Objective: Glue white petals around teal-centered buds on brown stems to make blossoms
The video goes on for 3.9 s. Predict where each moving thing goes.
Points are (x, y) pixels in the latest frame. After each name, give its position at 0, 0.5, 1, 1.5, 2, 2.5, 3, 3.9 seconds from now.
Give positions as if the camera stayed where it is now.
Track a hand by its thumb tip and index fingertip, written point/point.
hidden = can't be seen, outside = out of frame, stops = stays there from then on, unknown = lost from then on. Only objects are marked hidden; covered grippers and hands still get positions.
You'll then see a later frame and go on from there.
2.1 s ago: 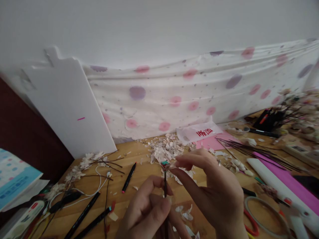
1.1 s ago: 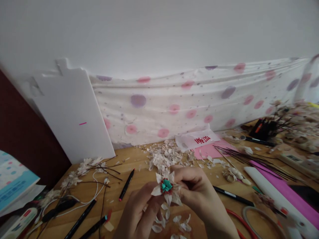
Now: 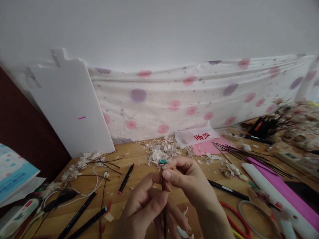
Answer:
left hand: (163, 189)/(173, 189) (165, 191)/(172, 192) (162, 190)/(170, 185) (160, 188)/(167, 188) (157, 185)/(164, 188) (156, 187)/(163, 182) (157, 190)/(160, 189) (162, 185)/(169, 179)
right hand: (160, 177)/(162, 176) (161, 172)/(163, 180) (161, 171)/(162, 179) (161, 168)/(161, 183) (160, 164)/(158, 179) (160, 166)/(162, 182) (160, 163)/(162, 182) (162, 167)/(160, 178)

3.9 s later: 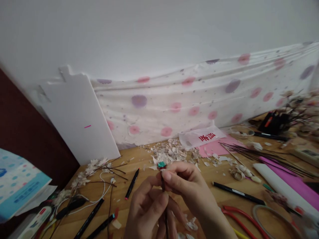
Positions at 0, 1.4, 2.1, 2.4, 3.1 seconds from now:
brown stem with teal-centered white blossom: (163, 184) (158, 184) (125, 205) outside outside
left hand: (164, 191)/(170, 185) (157, 191)/(167, 196) (132, 220)/(138, 226) outside (160, 232)/(182, 233)
right hand: (161, 173)/(161, 184) (157, 171)/(153, 181) (173, 192)/(177, 207) (219, 206)/(205, 206) outside

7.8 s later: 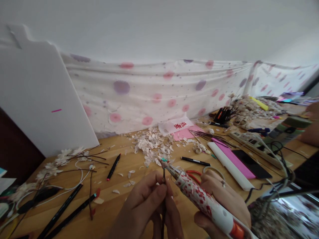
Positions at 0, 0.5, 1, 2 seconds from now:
brown stem with teal-centered white blossom: (164, 180) (164, 179) (164, 179) (150, 171)
white hot glue gun with red pattern: (207, 202) (205, 201) (203, 202) (225, 168)
left hand: (166, 182)/(171, 195) (165, 182)/(172, 197) (167, 182)/(172, 190) (155, 173)/(157, 184)
right hand: (193, 221)/(200, 205) (194, 220)/(200, 203) (192, 218)/(198, 206) (214, 172)/(219, 177)

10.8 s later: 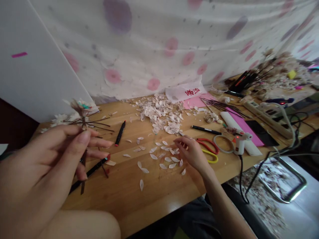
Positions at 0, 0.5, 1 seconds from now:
brown stem with teal-centered white blossom: hidden (107, 127) (156, 125)
white petal: (175, 143) (172, 121) (182, 112)
right hand: (176, 143)/(173, 145) (172, 123)/(173, 120) (184, 112)/(191, 109)

